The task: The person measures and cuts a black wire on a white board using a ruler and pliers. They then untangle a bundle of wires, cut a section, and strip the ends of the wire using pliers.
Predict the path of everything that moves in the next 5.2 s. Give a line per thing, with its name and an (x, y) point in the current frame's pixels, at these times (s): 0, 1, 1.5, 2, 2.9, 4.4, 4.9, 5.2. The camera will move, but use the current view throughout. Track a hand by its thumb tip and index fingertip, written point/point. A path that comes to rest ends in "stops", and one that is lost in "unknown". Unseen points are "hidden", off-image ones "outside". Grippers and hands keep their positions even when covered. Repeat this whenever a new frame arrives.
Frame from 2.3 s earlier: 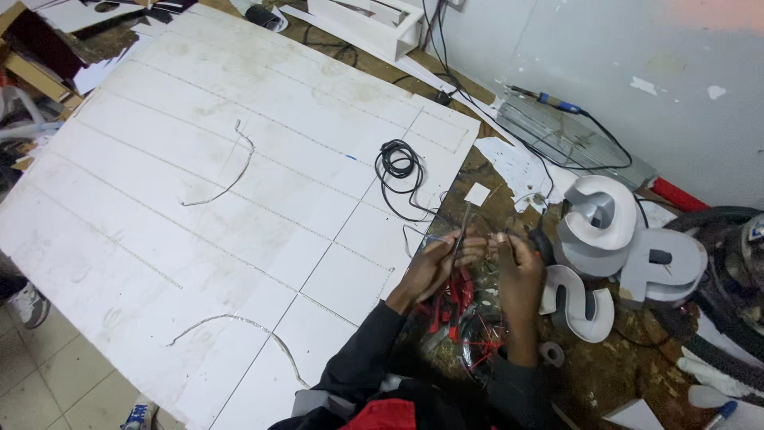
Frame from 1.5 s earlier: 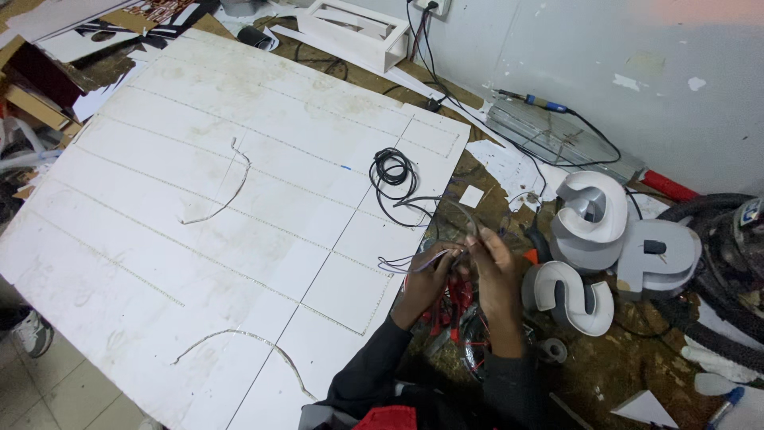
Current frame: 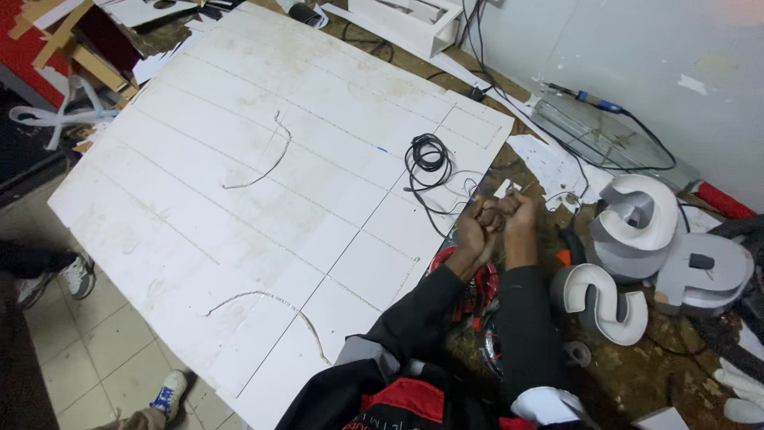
black cable: (430, 170) (438, 161) (438, 146) (439, 160) (429, 159) (432, 166) (426, 187) (400, 225)
thin blue and brown wires: (463, 191) (422, 243) (369, 183) (396, 164) (410, 233) (434, 202) (332, 228) (363, 252)
left hand: (478, 183)/(487, 212) (429, 270)/(448, 300) (375, 200)/(383, 209) (430, 173)/(419, 192) (464, 222)/(465, 222) (456, 161)/(465, 174) (390, 254)/(385, 283) (328, 218)/(339, 238)
right hand: (513, 177)/(507, 180) (610, 94)/(606, 99) (487, 197)/(488, 210) (443, 241)/(441, 252) (498, 230)/(503, 227) (510, 124)/(501, 132) (554, 100)/(555, 109) (513, 108)/(501, 122)

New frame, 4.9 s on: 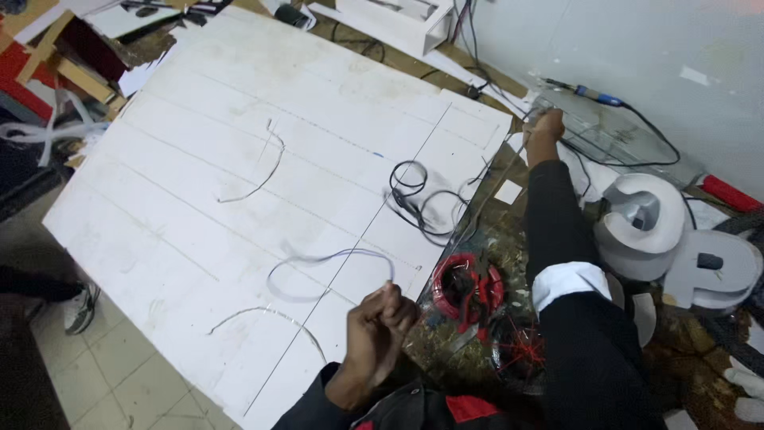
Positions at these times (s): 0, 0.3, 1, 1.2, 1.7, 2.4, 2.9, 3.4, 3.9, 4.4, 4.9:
black cable: (424, 205) (399, 253) (393, 253) (386, 258) (382, 267) (383, 266) (406, 262) (430, 208) stops
thin blue and brown wires: (328, 263) (363, 283) (382, 233) (354, 172) (373, 210) (392, 200) (450, 233) (330, 250) (309, 186) (362, 140) (414, 240)
left hand: (391, 285)/(387, 317) (324, 249)/(336, 270) (328, 190)/(346, 194) (354, 172)/(369, 180) (470, 259)/(471, 272) (449, 174)/(465, 178) (454, 242)/(455, 276) (367, 222)/(377, 233) (274, 160)/(286, 159) (310, 168)/(318, 162) (408, 251)/(420, 251)
right hand: (553, 102)/(554, 112) (510, 114)/(498, 129) (457, 225)/(443, 241) (484, 224)/(478, 228) (487, 230)/(476, 227) (520, 166)/(511, 180) (552, 112)/(551, 130) (422, 183)/(435, 173) (508, 145)/(504, 151) (476, 2)/outside (440, 228)/(435, 223)

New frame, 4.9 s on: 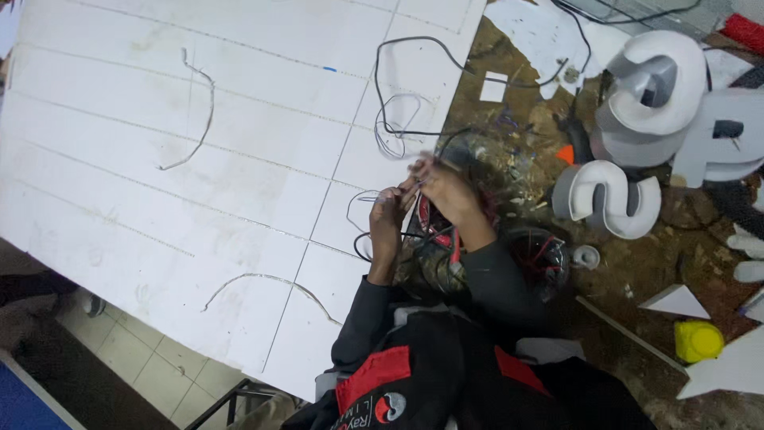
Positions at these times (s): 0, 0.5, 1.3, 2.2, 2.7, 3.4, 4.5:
thin blue and brown wires: (394, 179) (412, 175) (418, 177) (418, 177) (397, 171) (392, 175) (412, 178)
left hand: (389, 193)/(403, 191) (365, 198)/(375, 186) (420, 203)/(435, 194) (428, 210)/(450, 205) (434, 213)/(444, 180) (449, 221)/(468, 197) (443, 213)/(440, 225)
right hand: (422, 161)/(415, 156) (469, 157)/(482, 138) (445, 220)/(438, 224) (432, 228)/(427, 223) (452, 208)/(444, 198) (460, 208)/(454, 203) (519, 183)/(516, 181)

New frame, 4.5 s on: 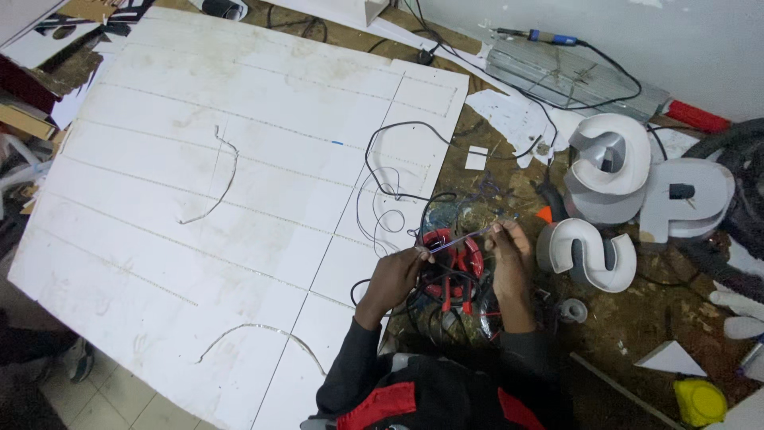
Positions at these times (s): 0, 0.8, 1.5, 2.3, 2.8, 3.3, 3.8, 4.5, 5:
thin blue and brown wires: (400, 229) (392, 228) (378, 207) (387, 222) (390, 206) (405, 215) (404, 218) (402, 219) (401, 225)
red-handled pliers: (457, 281) (457, 281) (452, 281) (465, 261) (456, 265) (441, 275) (440, 259) (446, 256) (452, 266)
left hand: (428, 259)/(426, 271) (413, 251)/(413, 251) (403, 228)/(409, 241) (406, 242)/(417, 249) (397, 219)/(408, 223) (409, 235)/(414, 243) (421, 240)/(419, 246) (423, 252)/(421, 256) (436, 260)/(428, 264)
right hand: (495, 233)/(492, 232) (494, 218)/(494, 217) (430, 260)/(461, 277) (450, 251)/(462, 258) (451, 261)/(451, 253) (430, 304)/(432, 270) (441, 302)/(430, 268) (449, 290)/(440, 279) (447, 295)/(448, 285)

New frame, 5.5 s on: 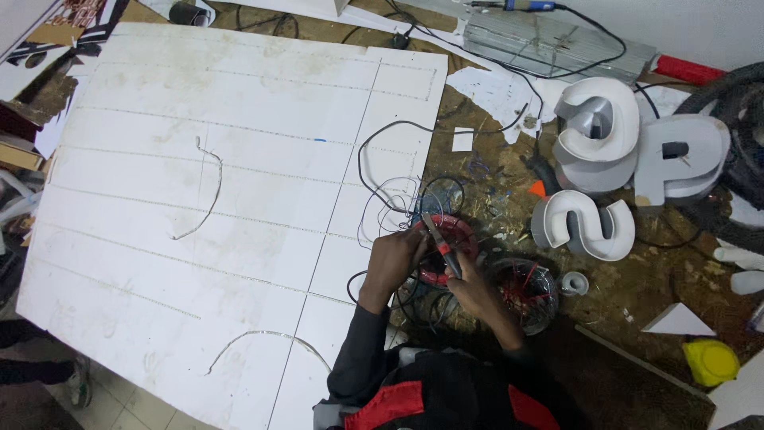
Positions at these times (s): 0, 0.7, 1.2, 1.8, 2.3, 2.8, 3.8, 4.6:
thin blue and brown wires: (398, 215) (384, 220) (388, 216) (388, 219) (392, 212) (394, 220) (409, 233) (368, 277)
red-handled pliers: (444, 248) (445, 250) (446, 250) (445, 274) (444, 272) (451, 244) (483, 298) (424, 316)
left hand: (429, 243)/(420, 253) (427, 243)/(420, 251) (429, 243)/(422, 240) (425, 249)/(424, 246) (421, 248)/(423, 243) (433, 266)/(437, 255) (492, 271)/(482, 276) (351, 304)/(358, 304)
right hand: (453, 287)/(450, 255) (445, 275)/(446, 279) (434, 264)/(436, 273) (434, 278)/(432, 271) (432, 277)/(432, 283) (452, 255)/(456, 255) (488, 326)/(488, 305) (416, 328)/(416, 310)

